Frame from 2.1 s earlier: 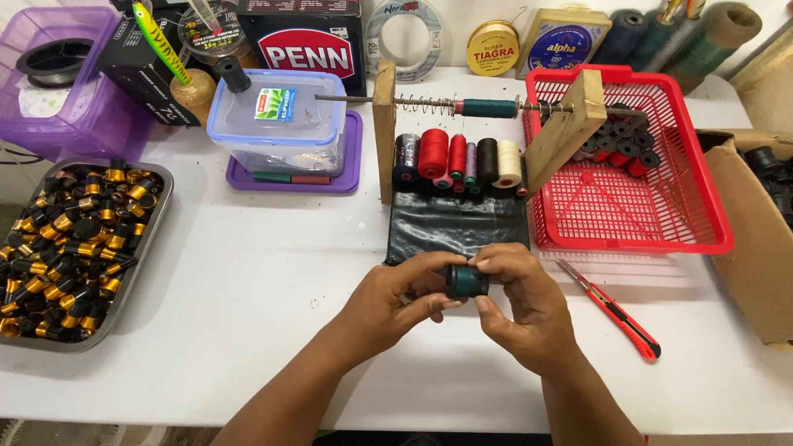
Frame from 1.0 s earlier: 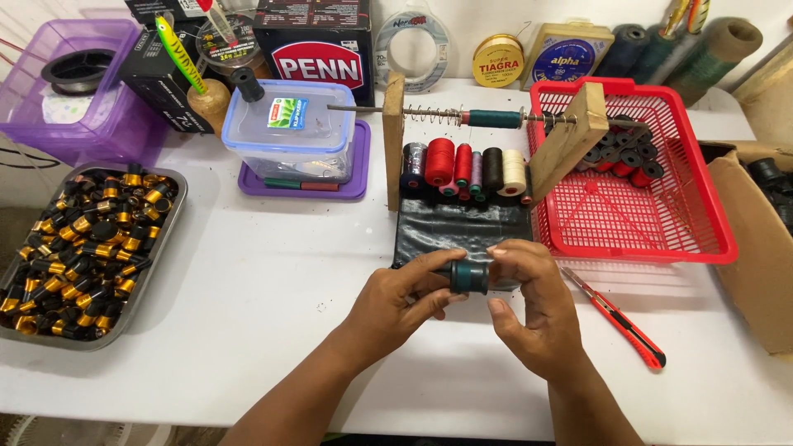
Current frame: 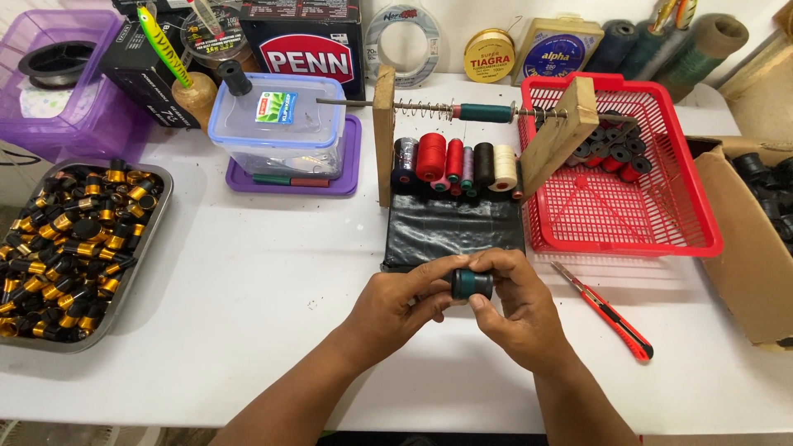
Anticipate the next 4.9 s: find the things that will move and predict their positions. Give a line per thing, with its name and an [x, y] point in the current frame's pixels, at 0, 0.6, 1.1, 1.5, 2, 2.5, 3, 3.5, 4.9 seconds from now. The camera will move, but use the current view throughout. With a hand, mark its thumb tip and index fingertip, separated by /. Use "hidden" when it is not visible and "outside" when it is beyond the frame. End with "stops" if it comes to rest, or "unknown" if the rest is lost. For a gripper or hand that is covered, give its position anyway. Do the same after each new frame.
black rod butt cap wrapped with teal thread: [471, 284] [471, 274] [502, 251] [488, 258] [463, 272] [500, 255] [504, 247] [460, 274] [471, 260]
left hand: [450, 299]/[461, 259] [446, 291]/[456, 250] [458, 294]/[463, 286] [447, 287]/[453, 286] [432, 271]/[435, 271] [435, 273]/[435, 273] [460, 301]/[459, 300] [440, 277]/[444, 276] [454, 273]/[452, 273]
right hand: [474, 298]/[475, 269] [470, 292]/[473, 262] [508, 253]/[510, 241] [493, 255]/[493, 246] [465, 285]/[467, 262] [519, 257]/[508, 240] [523, 247]/[519, 242] [462, 287]/[467, 262] [470, 278]/[473, 238]

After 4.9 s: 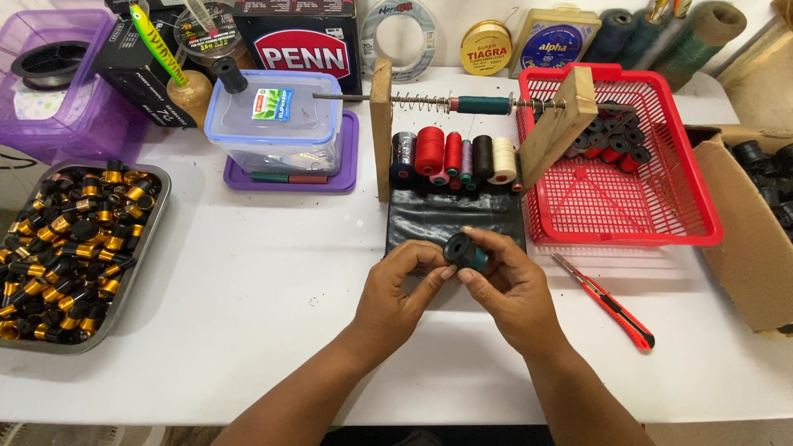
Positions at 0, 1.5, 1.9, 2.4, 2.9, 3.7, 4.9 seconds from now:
black rod butt cap wrapped with teal thread: [466, 253] [462, 262] [489, 241] [497, 243] [478, 279] [456, 267] [486, 247]
left hand: [448, 267]/[447, 267] [414, 270]/[416, 275] [427, 278]/[432, 282] [441, 280]/[446, 266] [424, 275]/[435, 245] [417, 274]/[417, 272] [440, 286]/[442, 258]
right hand: [465, 271]/[468, 231] [466, 284]/[476, 254] [488, 265]/[507, 238] [503, 262]/[515, 238] [501, 291]/[491, 266] [457, 291]/[469, 263] [495, 265]/[501, 237]

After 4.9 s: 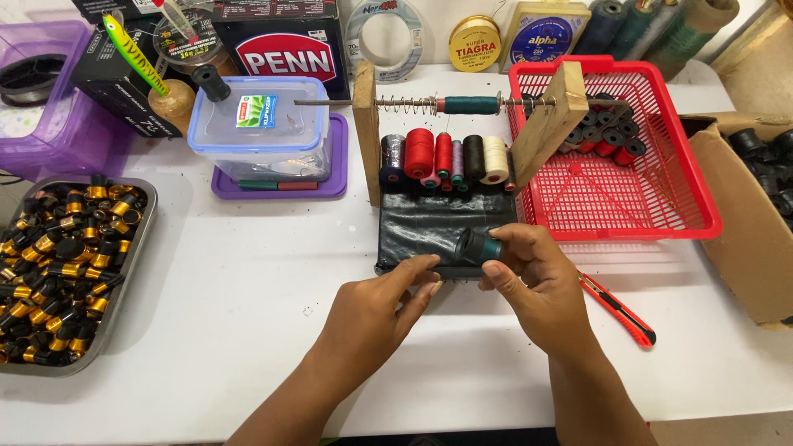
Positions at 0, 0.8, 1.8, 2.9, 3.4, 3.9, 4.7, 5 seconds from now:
black rod butt cap wrapped with teal thread: [478, 248] [460, 314] [462, 258] [457, 325] [449, 273] [465, 257] [467, 300] [440, 329]
left hand: [432, 290]/[433, 261] [411, 277]/[422, 236] [414, 285]/[416, 288] [407, 274]/[415, 233] [411, 284]/[409, 286] [416, 287]/[416, 291] [415, 285]/[424, 250] [402, 271]/[393, 231]
right hand: [488, 266]/[493, 237] [480, 323]/[469, 297] [461, 286]/[477, 252] [475, 341]/[465, 309] [451, 300]/[460, 268] [462, 283]/[480, 249] [487, 319]/[481, 285] [449, 350]/[450, 321]

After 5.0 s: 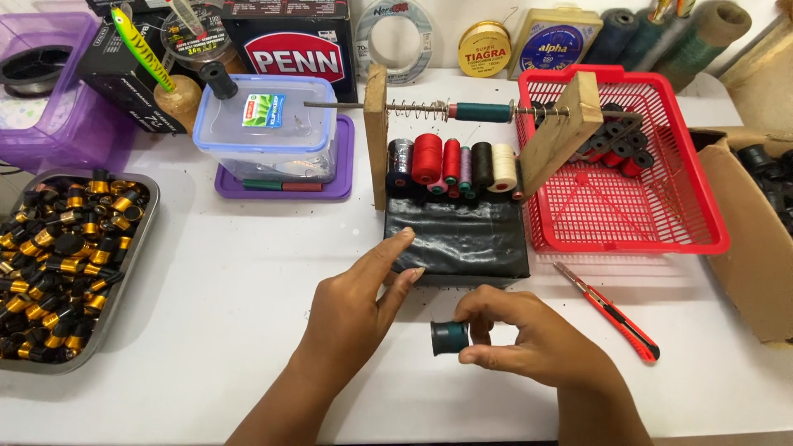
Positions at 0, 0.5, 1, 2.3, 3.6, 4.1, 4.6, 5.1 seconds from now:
black rod butt cap wrapped with teal thread: [451, 337] [462, 284] [476, 269] [452, 345] [484, 260] [489, 255] stops
left hand: [415, 276]/[408, 236] [419, 292]/[419, 291] [427, 295]/[429, 297] [412, 280]/[421, 242] [441, 302]/[438, 283] [448, 307]/[447, 268] [447, 305]/[446, 261] [445, 300]/[447, 263]
right hand: [460, 358]/[462, 329] [464, 312]/[474, 280] [475, 298]/[492, 263] [463, 369]/[462, 334] [484, 286]/[506, 255] [498, 274]/[503, 248] stops

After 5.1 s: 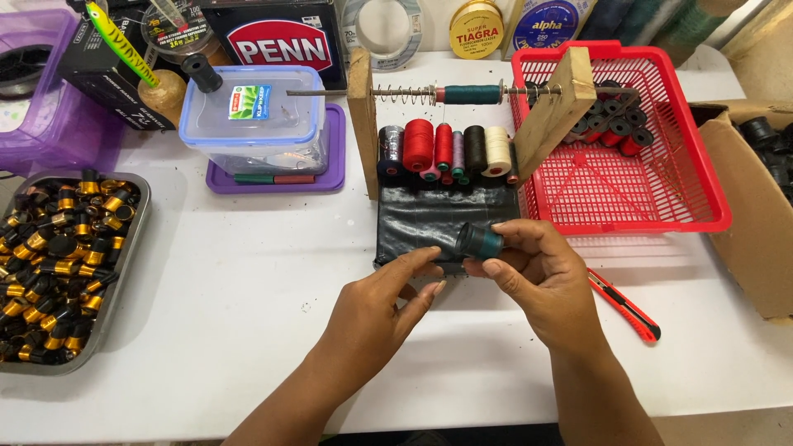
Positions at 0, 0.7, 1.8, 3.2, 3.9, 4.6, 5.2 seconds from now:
black rod butt cap wrapped with teal thread: [480, 242] [467, 288] [465, 250] [438, 298] [464, 251] [485, 264] [443, 326]
left hand: [437, 290]/[438, 253] [419, 283]/[430, 253] [416, 286]/[414, 286] [405, 267]/[398, 239] [417, 279]/[415, 279] [414, 273]/[421, 244] [406, 268]/[399, 240]
right hand: [489, 266]/[495, 235] [485, 308]/[481, 273] [466, 276]/[483, 243] [445, 325]/[447, 294] [465, 276]/[481, 246] [499, 290]/[503, 253] [455, 349]/[456, 321]

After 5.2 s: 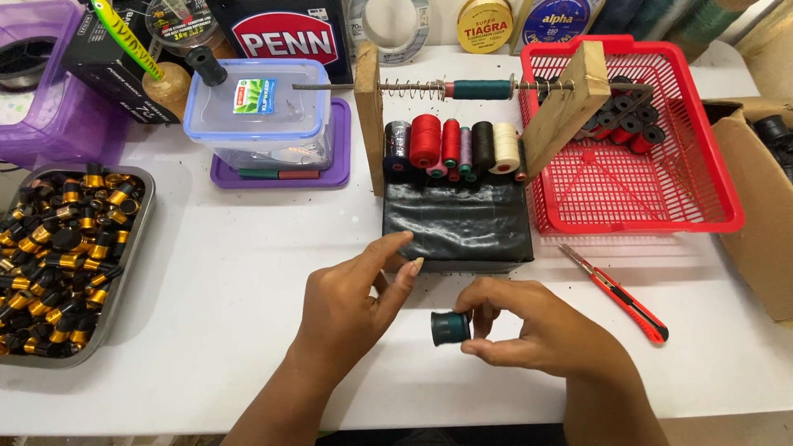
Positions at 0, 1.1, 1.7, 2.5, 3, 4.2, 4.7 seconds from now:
black rod butt cap wrapped with teal thread: [451, 327] [474, 255] [498, 242] [447, 325] [459, 262] [474, 253] [465, 275]
left hand: [415, 268]/[407, 239] [425, 290]/[425, 297] [434, 281]/[432, 268] [406, 264]/[405, 229] [423, 285]/[424, 278] [438, 294]/[437, 271] [444, 301]/[443, 249]
right hand: [464, 350]/[465, 321] [478, 284]/[492, 249] [507, 270]/[516, 239] [459, 348]/[460, 321] [464, 289]/[472, 256] [474, 283]/[490, 246] [477, 296]/[478, 267]

